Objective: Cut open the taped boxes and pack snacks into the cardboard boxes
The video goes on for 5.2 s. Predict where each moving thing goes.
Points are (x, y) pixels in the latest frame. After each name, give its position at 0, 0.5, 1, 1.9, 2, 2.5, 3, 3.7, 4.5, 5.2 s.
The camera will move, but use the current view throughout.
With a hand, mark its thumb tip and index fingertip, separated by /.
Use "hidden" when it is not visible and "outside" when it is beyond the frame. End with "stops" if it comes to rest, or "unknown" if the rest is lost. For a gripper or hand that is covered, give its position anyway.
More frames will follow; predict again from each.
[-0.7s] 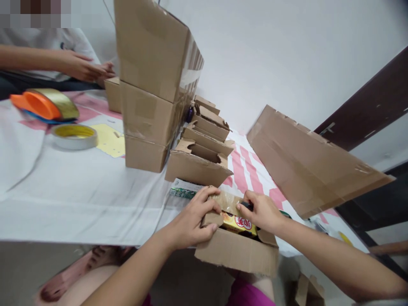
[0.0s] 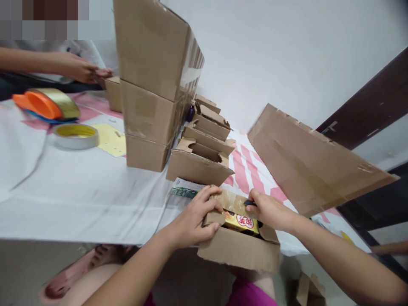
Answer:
green utility knife: (254, 204) (250, 203) (252, 201) (249, 203) (249, 204) (262, 207) (245, 206) (278, 192) (255, 186) (270, 207)
right hand: (249, 207)/(250, 204) (242, 207)/(245, 205) (246, 202)/(250, 201) (244, 205)/(246, 204) (244, 206)/(246, 204) (243, 208)/(245, 207) (240, 207)/(242, 206) (244, 205)/(236, 205) (249, 187)/(243, 187) (248, 195)/(247, 196)

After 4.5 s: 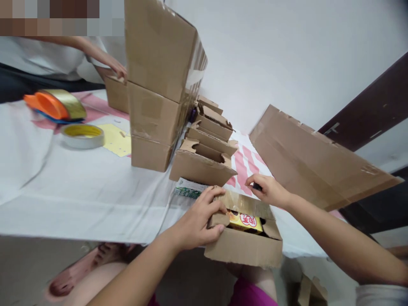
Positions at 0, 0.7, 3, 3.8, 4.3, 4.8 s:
open brown cardboard box: (243, 231) (242, 231) (244, 225) (238, 216) (244, 217) (242, 220)
green utility knife: (258, 187) (273, 208) (291, 241) stops
left hand: (220, 227)/(226, 216) (221, 226)/(226, 215) (228, 239)/(217, 181) (224, 234)/(215, 184) (224, 233)/(218, 185) unknown
right hand: (253, 188)/(246, 188) (251, 195)/(249, 197) unknown

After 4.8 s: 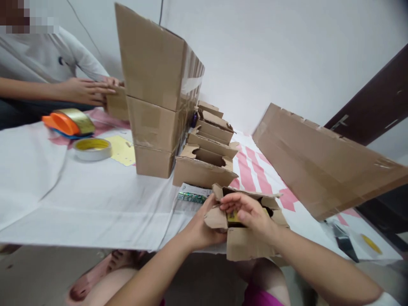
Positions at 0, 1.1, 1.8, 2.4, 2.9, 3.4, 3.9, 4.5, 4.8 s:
open brown cardboard box: (247, 224) (253, 219) (256, 227) (203, 207) (194, 203) (182, 203) (182, 203) (182, 203) (178, 200)
yellow snack box: (235, 216) (235, 216) (256, 228) (268, 212) (260, 222) (259, 220) (288, 218) (290, 233) (274, 235)
right hand: (235, 218)/(222, 203) (282, 207)/(274, 202) (268, 227)/(263, 215) (282, 215)/(284, 209) (255, 234)/(260, 227) (256, 236)/(260, 223) (291, 226)/(285, 214) (293, 229)/(287, 218) (282, 229)/(273, 219)

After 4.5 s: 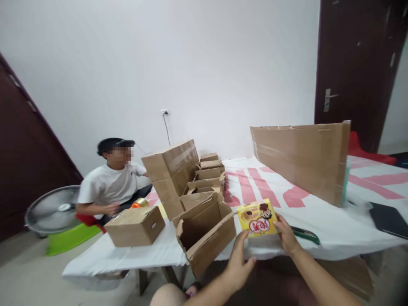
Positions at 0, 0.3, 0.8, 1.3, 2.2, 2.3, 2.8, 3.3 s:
open brown cardboard box: (204, 231) (197, 230) (196, 228) (199, 221) (208, 201) (208, 199) (210, 193) (211, 192)
yellow snack box: (258, 219) (246, 225) (247, 225) (246, 225) (246, 225) (246, 225) (245, 224) (241, 225)
left hand: (251, 253)/(245, 230) (212, 256)/(207, 244) (202, 243)/(194, 245) (206, 235)/(199, 237) (214, 212)/(208, 212) (214, 210)/(209, 210) (217, 204)/(211, 202) (224, 231)/(227, 217)
right hand: (272, 218)/(270, 212) (261, 221)/(259, 216) (261, 223)/(259, 218) (261, 224)/(258, 218) (260, 223)/(258, 218) (259, 224)/(258, 218) (259, 223)/(258, 218) (256, 226)/(254, 217)

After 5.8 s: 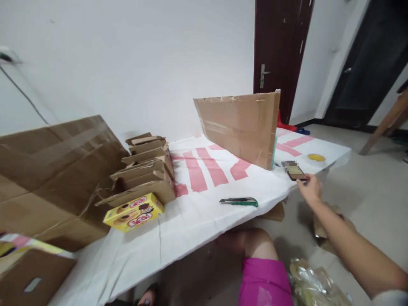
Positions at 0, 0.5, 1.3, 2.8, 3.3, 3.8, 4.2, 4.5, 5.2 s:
green utility knife: (240, 201) (237, 201) (219, 202) (215, 194) (87, 254) (90, 253) (182, 202) (224, 204) hidden
taped brown cardboard box: (0, 300) (69, 279) (104, 268) (85, 281) (71, 291) (71, 292) (82, 284) (86, 281) (80, 285)
right hand: (298, 178)/(303, 175) (246, 200)/(243, 195) (224, 204)/(222, 196) (217, 198)/(222, 190) (114, 242)/(103, 239) (117, 235)/(108, 236) (189, 202)/(188, 195) (230, 204)/(230, 198) (92, 246)/(81, 240)

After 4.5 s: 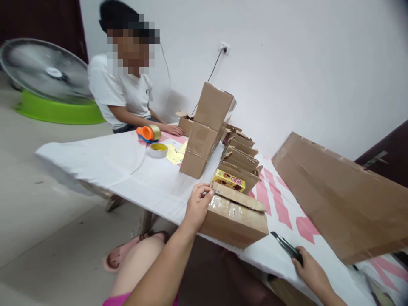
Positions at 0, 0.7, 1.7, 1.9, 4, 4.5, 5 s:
green utility knife: (288, 248) hidden hidden hidden (298, 251) stops
taped brown cardboard box: (233, 217) (238, 219) (239, 220) (239, 220) (250, 221) (247, 219) (249, 222)
strip of clear tape: (224, 206) (224, 206) (229, 209) (231, 211) hidden outside hidden
left hand: (212, 191)/(213, 194) (221, 199)/(223, 198) (222, 202)/(226, 198) (222, 202)/(226, 198) (237, 229)/(238, 207) (241, 225)/(241, 210) (241, 226)/(239, 213)
right hand: (295, 255)/(294, 248) (235, 194)/(228, 182) (240, 215)/(233, 219) (242, 217)/(235, 222) unknown

